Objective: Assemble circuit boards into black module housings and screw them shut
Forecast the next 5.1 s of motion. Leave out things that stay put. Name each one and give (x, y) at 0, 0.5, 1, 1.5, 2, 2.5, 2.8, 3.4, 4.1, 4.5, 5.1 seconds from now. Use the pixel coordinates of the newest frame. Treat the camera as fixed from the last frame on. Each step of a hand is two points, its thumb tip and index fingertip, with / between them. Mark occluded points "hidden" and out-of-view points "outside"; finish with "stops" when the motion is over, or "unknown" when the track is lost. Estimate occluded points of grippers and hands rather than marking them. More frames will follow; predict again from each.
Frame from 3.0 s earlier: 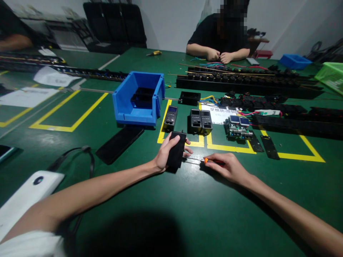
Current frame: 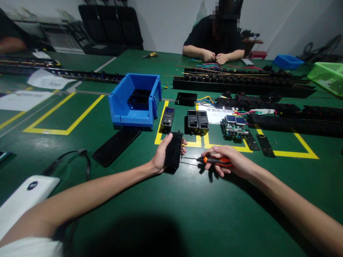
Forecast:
right hand: (211, 146)/(201, 156) (203, 165)/(199, 164) (206, 166)/(203, 160) (215, 142)/(204, 152) (207, 162)/(202, 164) (211, 165)/(204, 158) (211, 154)/(204, 157) (205, 166)/(201, 168) (212, 149)/(204, 156) (208, 163)/(207, 170) (210, 165)/(203, 158)

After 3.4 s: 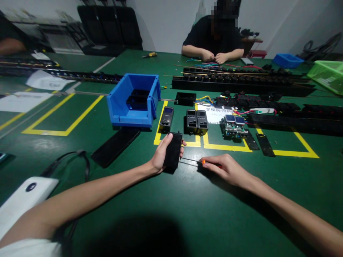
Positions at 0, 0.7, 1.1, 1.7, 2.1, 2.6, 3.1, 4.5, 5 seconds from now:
left hand: (173, 133)/(183, 141) (172, 132)/(184, 143) (174, 133)/(183, 142) (173, 133)/(183, 142) (174, 134)/(183, 140) (173, 132)/(183, 140) (173, 134)/(179, 135) stops
right hand: (204, 167)/(201, 168) (210, 150)/(203, 156) (207, 163)/(207, 170) (209, 165)/(203, 158) (211, 148)/(204, 160) (209, 163)/(202, 159) (210, 161)/(204, 157) (213, 144)/(206, 158) (211, 162)/(206, 156)

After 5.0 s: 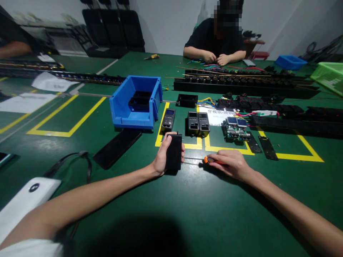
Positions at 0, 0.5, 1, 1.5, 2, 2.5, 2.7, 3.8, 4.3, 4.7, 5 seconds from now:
right hand: (212, 165)/(208, 159) (216, 148)/(208, 153) (211, 163)/(209, 163) (211, 164)/(210, 159) (213, 156)/(214, 170) (213, 162)/(205, 156) (212, 160)/(204, 158) (210, 165)/(204, 160) (210, 160)/(208, 169) (213, 166)/(204, 157) (215, 167)/(206, 162)

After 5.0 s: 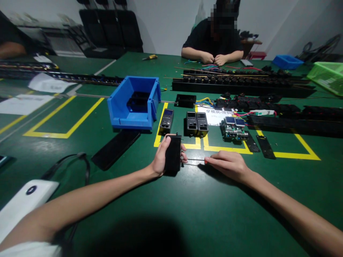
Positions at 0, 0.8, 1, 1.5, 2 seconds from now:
orange and black screwdriver: (208, 161) (208, 160) (209, 160) (214, 155) (209, 158)
right hand: (213, 166)/(205, 161) (210, 163)/(204, 158) (213, 165)/(205, 158) (216, 161)/(210, 154) (210, 163)/(207, 158)

